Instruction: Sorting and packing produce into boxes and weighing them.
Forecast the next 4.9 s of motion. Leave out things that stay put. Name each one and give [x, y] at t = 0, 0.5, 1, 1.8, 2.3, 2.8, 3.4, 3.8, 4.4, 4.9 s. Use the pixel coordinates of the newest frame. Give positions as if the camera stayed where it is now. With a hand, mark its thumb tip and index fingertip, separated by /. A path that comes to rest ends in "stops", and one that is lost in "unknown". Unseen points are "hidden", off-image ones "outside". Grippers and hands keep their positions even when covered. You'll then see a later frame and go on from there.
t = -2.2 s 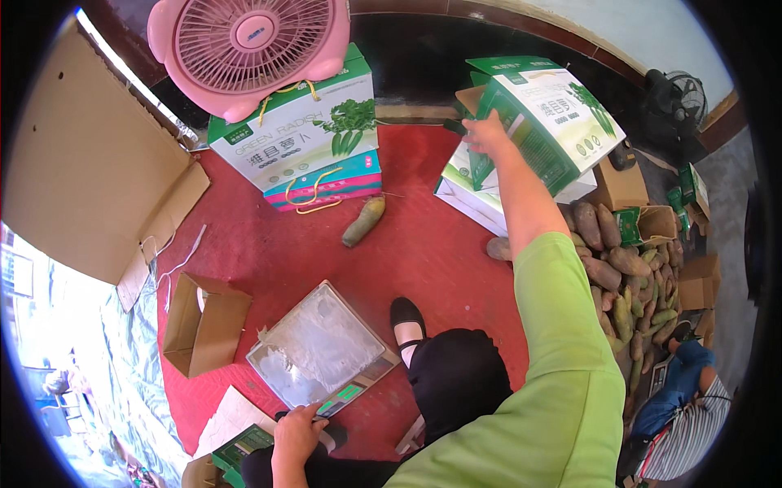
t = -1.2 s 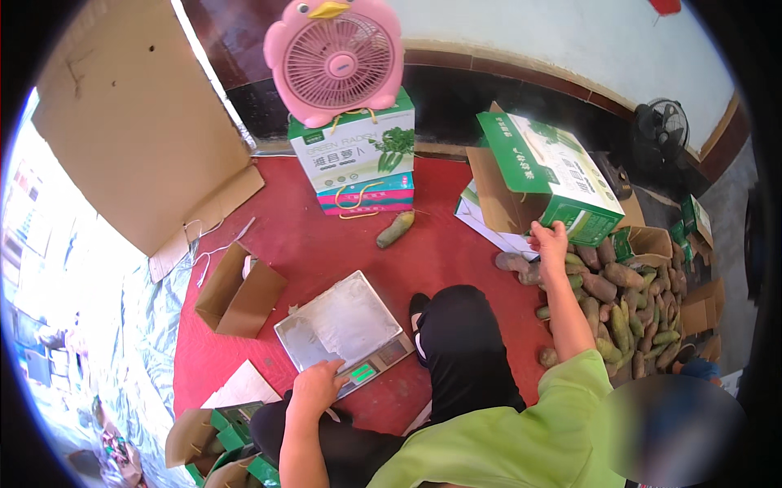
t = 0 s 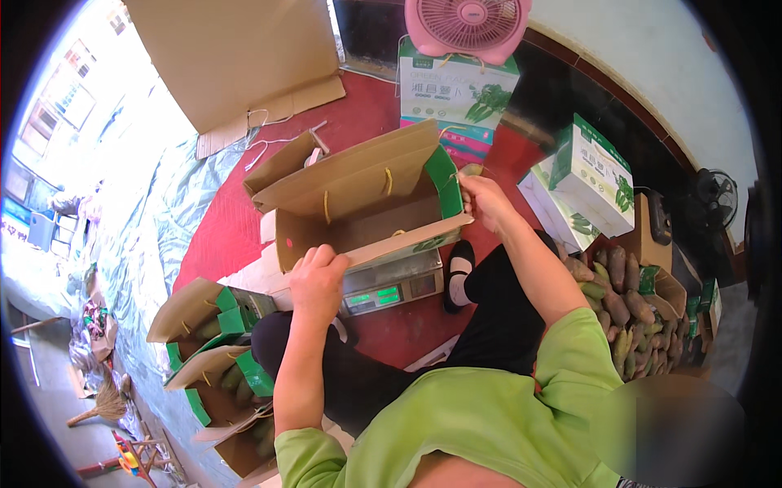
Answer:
green and white cardboard gift box: [364, 207] [371, 223] [387, 219] [398, 213] [387, 218] [399, 213] [387, 221] stops
dusty brown radish: [552, 247] [552, 247] [552, 247] [552, 247] [552, 247] [552, 247] [552, 247] [546, 253] [520, 264] [455, 171]
left hand: [339, 268]/[343, 263] [375, 271]/[378, 265] [359, 268]/[367, 250] [350, 260]/[361, 249] [351, 266]/[362, 252] [351, 265]/[363, 250] [343, 281]/[351, 262] [347, 283]/[351, 264] [352, 277]/[362, 263] [347, 285]/[360, 265]
right hand: [456, 172]/[455, 188] [458, 211]/[462, 203] [475, 188]/[472, 181] [489, 363]/[491, 361] [505, 303]/[505, 297] [515, 338]/[516, 337] [553, 267]/[571, 255] [541, 273]/[555, 269] [522, 278]/[519, 283] [470, 199]/[470, 183]

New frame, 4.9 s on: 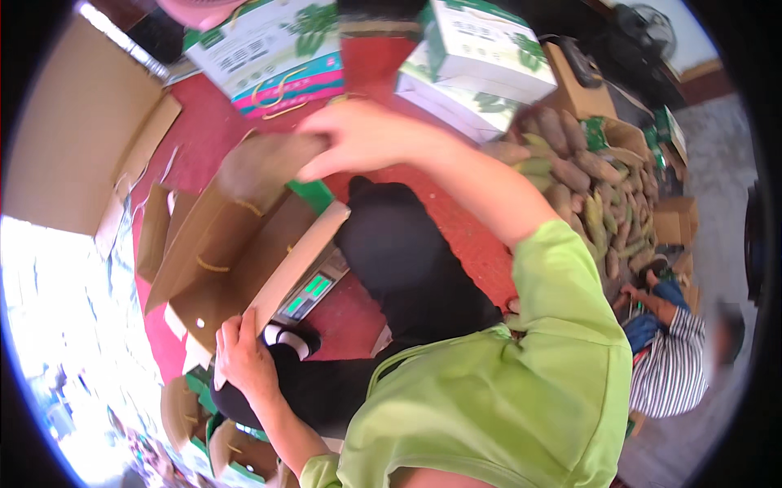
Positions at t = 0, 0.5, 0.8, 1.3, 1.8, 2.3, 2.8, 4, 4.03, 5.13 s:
green and white cardboard gift box: [250, 250] [241, 253] [249, 244] [251, 243] [244, 241] [242, 239] [244, 243] [244, 269] [245, 274] [254, 246]
stubby brownish radish: [528, 250] [528, 250] [528, 250] [528, 250] [528, 250] [532, 252] [529, 254] [224, 250] [220, 259] hidden
left hand: [252, 336]/[249, 311] [248, 330]/[248, 309] [245, 331]/[245, 309] [235, 327]/[236, 308] [231, 324]/[228, 307] [233, 331]/[229, 313] [234, 335]/[232, 315] [249, 333]/[248, 308] [249, 333]/[248, 308] [240, 334]/[239, 309]
right hand: [308, 178]/[307, 150] [260, 238]/[250, 225] [266, 166]/[254, 152] [460, 264]/[460, 264] [496, 262]/[497, 255] [511, 253]/[509, 239] [505, 254]/[503, 249] [242, 244]/[207, 213] [236, 253]/[208, 232] [546, 219]/[547, 209]

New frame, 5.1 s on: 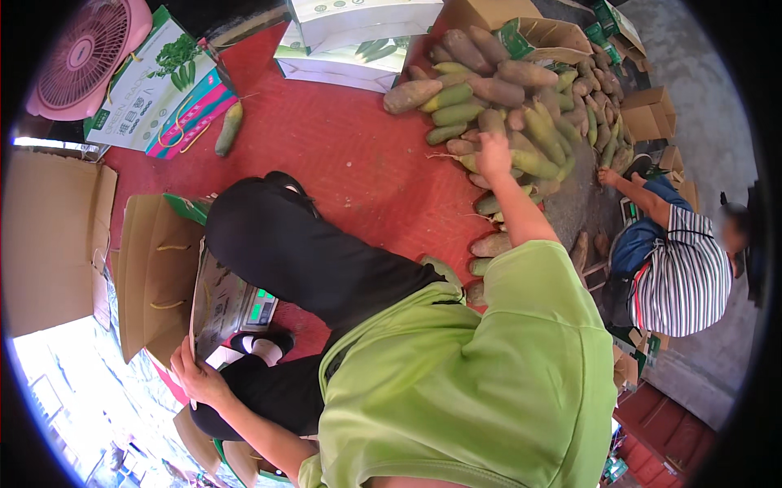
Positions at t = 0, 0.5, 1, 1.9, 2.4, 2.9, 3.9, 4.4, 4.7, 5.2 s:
green and white cardboard gift box: [180, 281] [179, 282] [173, 278] [173, 297] [180, 303] [179, 275] [175, 279] [170, 286] [169, 299] [174, 302]
long green radish: hidden [527, 149] [524, 149] [174, 161] hidden hidden hidden [181, 285] stops
green radish with thin root tail: [472, 162] [472, 162] [472, 162] [472, 162] [472, 162] [472, 162] [480, 168] [479, 162] [419, 128] [111, 271]
right hand: [481, 149]/[480, 138] [521, 167]/[518, 153] [520, 169]/[521, 149] [181, 144]/[170, 104] [153, 284]/[146, 274] [404, 152]/[402, 145] [496, 160]/[513, 150] [487, 155]/[501, 145] [429, 129]/[436, 106] [158, 204]/[137, 152]

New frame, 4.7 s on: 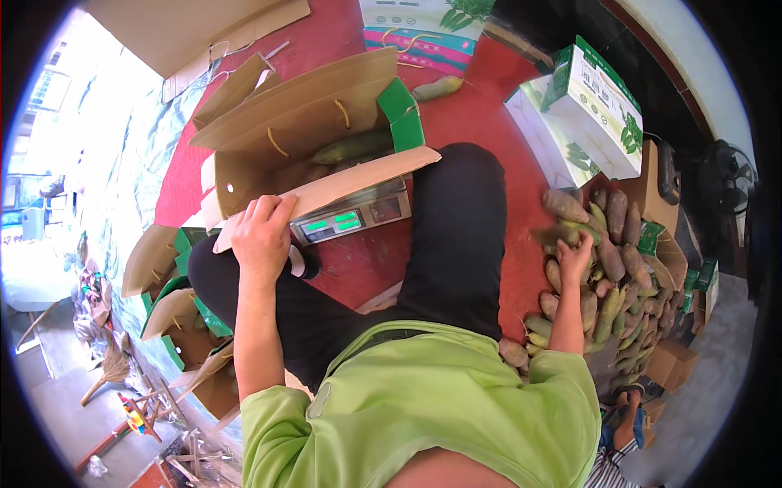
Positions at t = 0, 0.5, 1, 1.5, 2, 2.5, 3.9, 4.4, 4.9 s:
green and white cardboard gift box: [312, 146] [313, 154] [322, 146] [328, 150] [323, 136] [318, 149] [320, 139] [320, 140] [317, 131]
green radish with thin root tail: [562, 235] [425, 82] hidden hidden hidden hidden hidden hidden hidden
pinkish brown radish: [513, 354] [513, 354] [513, 354] [513, 354] [521, 354] [519, 358] [302, 164] stops
left hand: [285, 215]/[292, 198] [283, 214]/[294, 198] [266, 213]/[283, 190] [263, 207]/[279, 187] [265, 204]/[276, 186] [270, 217]/[286, 191] [270, 223]/[285, 200] [262, 203]/[273, 187] [259, 203]/[268, 187]
right hand: [562, 241]/[579, 232] [465, 99]/[497, 57] [534, 199]/[539, 189] [511, 343]/[516, 339] [493, 357]/[492, 340] [498, 349]/[497, 344] [465, 113]/[464, 90] [509, 332]/[514, 325] [458, 336]/[469, 318]

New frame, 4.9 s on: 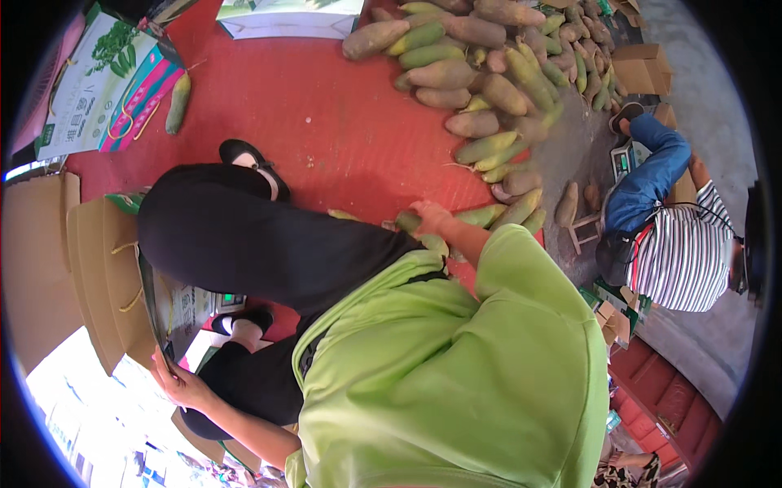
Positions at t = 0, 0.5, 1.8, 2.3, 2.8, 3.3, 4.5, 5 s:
green and white cardboard gift box: [132, 281] [132, 284] [130, 309] [134, 301] [133, 279] [131, 279] [133, 301] [131, 307]
thick green radish: [413, 224] [408, 220] [68, 152] [144, 304] stops
long green radish with yellow tip: [479, 216] [479, 216] [479, 216] [479, 216] [479, 216] [479, 216] hidden [458, 171]

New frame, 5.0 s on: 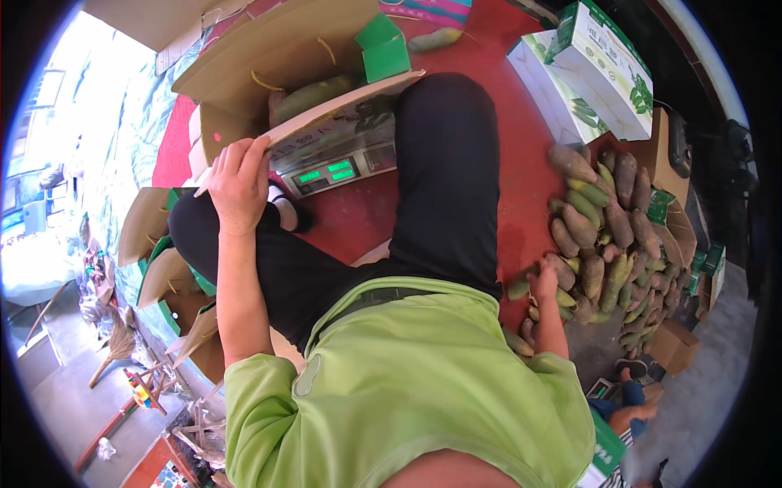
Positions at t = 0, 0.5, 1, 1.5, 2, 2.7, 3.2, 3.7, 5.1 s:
green and white cardboard gift box: [299, 85] [293, 101] [286, 96] [299, 80] [315, 73] [308, 69] [301, 86] [285, 100] [269, 104]
long green radish with yellow tip: [523, 287] [558, 66] [301, 42] [336, 91] stops
plump brown radish: hidden hidden hidden hidden [489, 218] [487, 220] [485, 237] hidden [268, 95]
left hand: [267, 153]/[265, 138] [269, 149]/[267, 137] [268, 149]/[266, 137] [264, 148]/[264, 134] [248, 146]/[249, 131] [238, 148]/[239, 134] [250, 152]/[247, 139] [250, 156]/[246, 142] [250, 146]/[242, 140]
right hand: [531, 275]/[537, 262] [596, 99]/[614, 78] [342, 2]/outside [526, 85]/[526, 73] [499, 230]/[505, 223] [491, 243]/[506, 220] [474, 251]/[490, 234] [475, 236]/[488, 230] [298, 55]/[295, 10]

